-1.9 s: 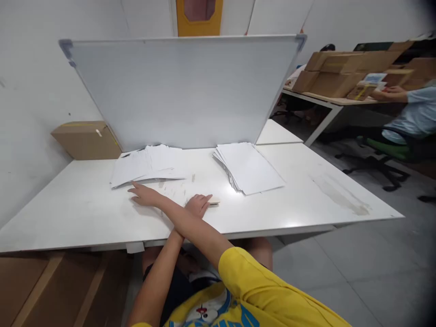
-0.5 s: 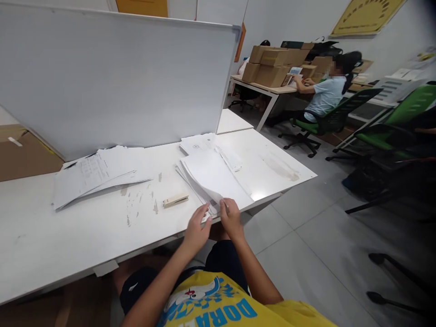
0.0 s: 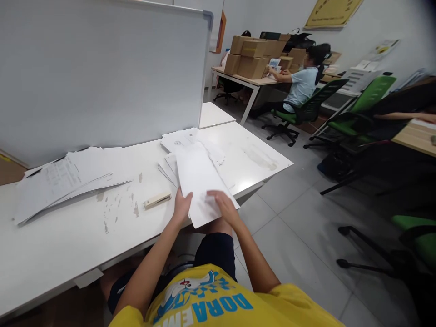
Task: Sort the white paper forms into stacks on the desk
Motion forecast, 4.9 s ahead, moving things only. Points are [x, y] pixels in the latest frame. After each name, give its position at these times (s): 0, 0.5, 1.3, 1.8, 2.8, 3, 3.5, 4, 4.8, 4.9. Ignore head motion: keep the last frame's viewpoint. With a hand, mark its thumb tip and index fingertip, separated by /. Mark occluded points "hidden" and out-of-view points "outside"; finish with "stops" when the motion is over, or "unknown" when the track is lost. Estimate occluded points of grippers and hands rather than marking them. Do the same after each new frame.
bundle of blank-backed white sheets: [202, 182] [191, 173] [196, 169] [169, 170] [132, 244] [124, 241] [44, 196] [38, 200] [56, 201] [55, 206]
left hand: [190, 192]/[186, 184] [184, 181]/[170, 175] [188, 174]/[183, 172] [162, 175]/[152, 169] [99, 258]/[100, 247] [104, 252]/[97, 243] [61, 231]/[44, 219] [36, 231]/[25, 220] [34, 218]/[31, 213] [36, 219]/[29, 208]
right hand: [214, 195]/[206, 193] [223, 178]/[225, 172] [224, 179]/[221, 175] [219, 174]/[222, 170] [203, 143]/[205, 135] [163, 169]/[164, 160] [132, 182]/[129, 162] [127, 189]/[127, 187] [116, 190]/[117, 178] [113, 191]/[115, 179]

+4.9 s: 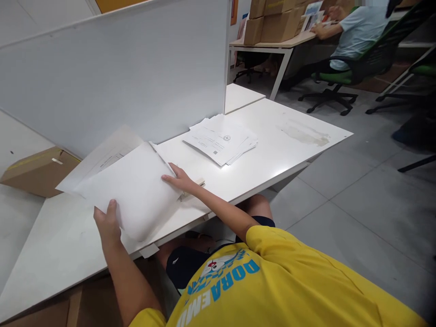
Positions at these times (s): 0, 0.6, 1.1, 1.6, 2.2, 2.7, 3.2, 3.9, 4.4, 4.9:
bundle of blank-backed white sheets: [126, 188] [116, 186] [123, 193] [137, 194] [222, 174] [239, 180] [246, 172] [247, 184] stops
left hand: [114, 199]/[108, 193] [100, 206]/[91, 196] [104, 210]/[93, 200] [123, 213]/[117, 210] [200, 166]/[196, 160] [228, 159]/[224, 159] [204, 158]/[203, 148] [197, 185]/[198, 177] stops
right hand: [161, 176]/[159, 167] [158, 173]/[167, 176] [168, 184]/[169, 184] [172, 192]/[168, 186] [241, 195]/[237, 195] [261, 195]/[254, 190] [253, 188]/[251, 178] [240, 201]/[243, 189] [236, 202]/[240, 189] [238, 204]/[244, 193]

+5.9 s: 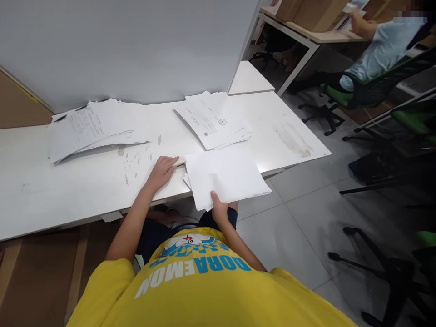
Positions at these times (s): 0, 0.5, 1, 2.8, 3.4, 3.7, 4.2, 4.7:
bundle of blank-backed white sheets: [225, 176] [226, 177] [225, 177] [92, 125] stops
bundle of printed white forms: [211, 119] [211, 119] [211, 119] [211, 119] [217, 112] [223, 114] [208, 154] [218, 118]
cream stapler: [177, 162] [178, 161] [179, 162] hidden [180, 150] [181, 154] stops
left hand: [175, 166]/[179, 158] [175, 166]/[179, 157] [176, 166]/[180, 158] [170, 163]/[176, 157] [168, 159]/[169, 149] [202, 171]/[199, 154] [201, 160]/[197, 155] [197, 147]/[191, 135]
right hand: [213, 191]/[221, 182] [213, 192]/[220, 182] [211, 192]/[218, 183] [155, 140]/[159, 125] [210, 133]/[208, 138] [214, 148]/[209, 151] [234, 166]/[243, 158] [248, 154]/[242, 152]

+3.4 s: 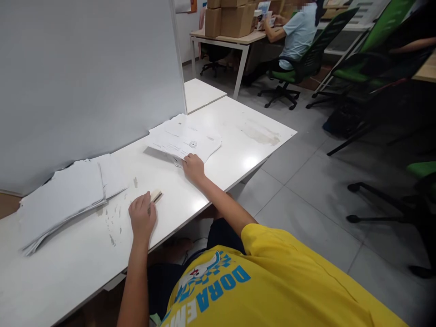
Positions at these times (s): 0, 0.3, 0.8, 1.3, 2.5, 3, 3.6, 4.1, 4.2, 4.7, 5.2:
bundle of printed white forms: [181, 141] [185, 144] [186, 185] [177, 155] [205, 182] [206, 182] [206, 184] [214, 175] [242, 161] [66, 183] [50, 214]
cream stapler: [153, 197] [145, 216] [145, 216] [145, 216] [151, 204] [150, 204] [151, 206] [148, 209] [146, 210] [145, 210] hidden
left hand: [151, 203]/[149, 192] [186, 204]/[178, 188] [182, 192]/[178, 186] [169, 187]/[161, 176] [156, 203]/[158, 193] [157, 203]/[159, 193] [157, 204]/[162, 195] [156, 204]/[160, 195] [156, 204]/[159, 195] [158, 207]/[159, 197] [152, 204]/[156, 200]
right hand: [184, 160]/[184, 165] [191, 175]/[188, 178] [215, 185]/[222, 173] [220, 174]/[216, 172] [208, 203]/[207, 196] [204, 206]/[205, 199] [203, 210]/[203, 203] [211, 200]/[212, 196] [220, 187]/[223, 182] [79, 196]/[80, 188] [120, 212]/[121, 209]

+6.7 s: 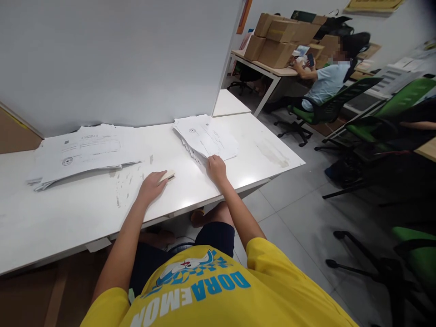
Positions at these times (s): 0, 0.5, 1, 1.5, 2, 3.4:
bundle of printed white forms: [206, 138] [203, 179] [228, 144] [219, 181] [216, 158] [218, 173]
left hand: [166, 178]/[166, 171] [194, 191]/[193, 185] [199, 170]/[195, 166] [184, 165]/[178, 154] [186, 155]/[185, 150] [168, 179]/[170, 174]
right hand: [209, 159]/[206, 163] [205, 221]/[198, 215] [232, 167]/[233, 157] [228, 171]/[228, 160] [230, 170]/[226, 162] [213, 191]/[211, 189]

